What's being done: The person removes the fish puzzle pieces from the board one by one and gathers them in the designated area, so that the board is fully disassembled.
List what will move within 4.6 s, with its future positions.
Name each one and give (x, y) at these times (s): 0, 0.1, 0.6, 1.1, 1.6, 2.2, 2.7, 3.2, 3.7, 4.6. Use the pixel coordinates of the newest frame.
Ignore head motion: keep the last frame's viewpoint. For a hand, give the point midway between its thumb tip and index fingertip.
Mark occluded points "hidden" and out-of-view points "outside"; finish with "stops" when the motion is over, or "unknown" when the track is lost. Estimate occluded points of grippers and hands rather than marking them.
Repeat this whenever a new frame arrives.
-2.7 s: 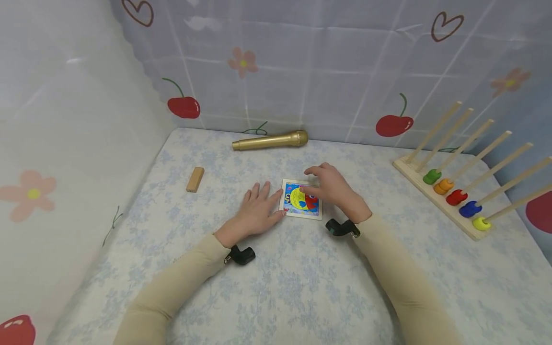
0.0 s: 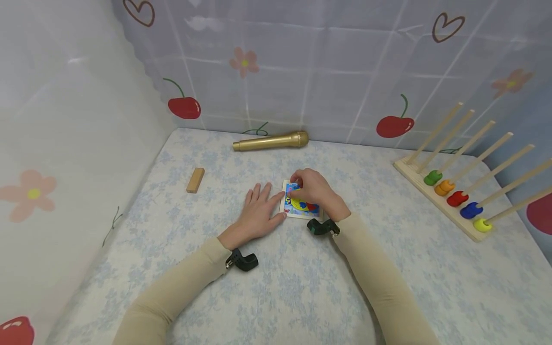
blue corner puzzle piece: (292, 187) (292, 187) (292, 186) (293, 186) (298, 185) (340, 190) stops
right hand: (292, 189) (292, 189) (292, 189) (292, 188) (300, 183) (343, 188) stops

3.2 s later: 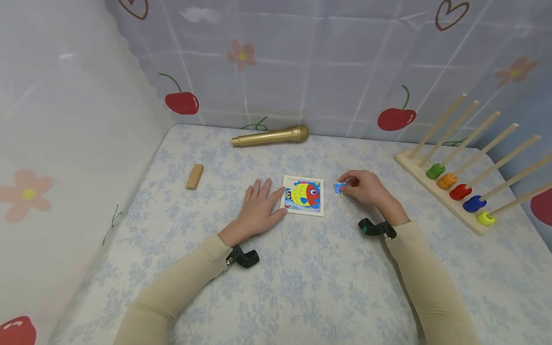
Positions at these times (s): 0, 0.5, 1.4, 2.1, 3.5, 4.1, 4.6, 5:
right hand: (343, 187) (344, 188) (344, 187) (342, 186) (309, 172) (303, 184) stops

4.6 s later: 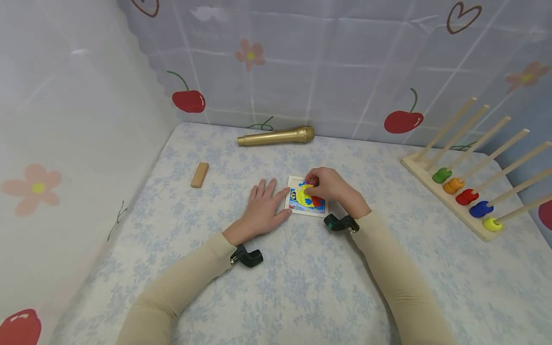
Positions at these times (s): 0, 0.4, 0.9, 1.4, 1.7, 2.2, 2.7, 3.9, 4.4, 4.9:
yellow and blue puzzle piece with fish fin: (307, 186) (306, 186) (307, 186) (307, 185) (307, 185) (312, 181) (354, 186) (355, 191) stops
right hand: (308, 188) (308, 187) (308, 186) (308, 186) (309, 185) (318, 179) (359, 183) (360, 188) stops

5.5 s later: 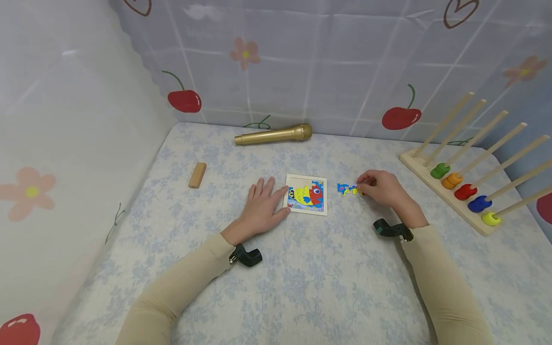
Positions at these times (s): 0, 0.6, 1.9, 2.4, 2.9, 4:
right hand: (360, 185) (350, 173) (319, 183) stops

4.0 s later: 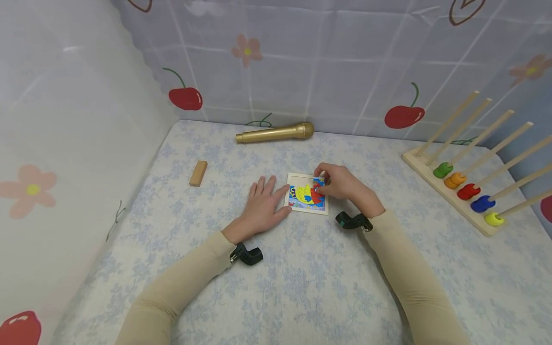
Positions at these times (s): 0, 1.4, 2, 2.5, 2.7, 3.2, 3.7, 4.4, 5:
red and blue corner puzzle piece: (319, 183) (377, 185) (374, 188) stops
right hand: (319, 185) (377, 183) (376, 187) (376, 188) (376, 187) (376, 187) (376, 188) (376, 188) (340, 180)

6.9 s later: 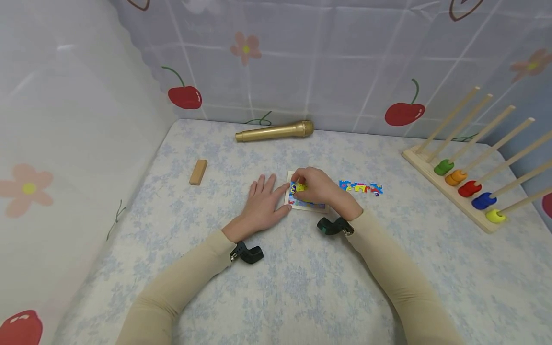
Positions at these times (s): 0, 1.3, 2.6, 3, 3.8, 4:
puzzle piece with striped fish tail: (295, 189) (299, 189) (349, 194) stops
right hand: (295, 190) (303, 189) (352, 194) (350, 196) stops

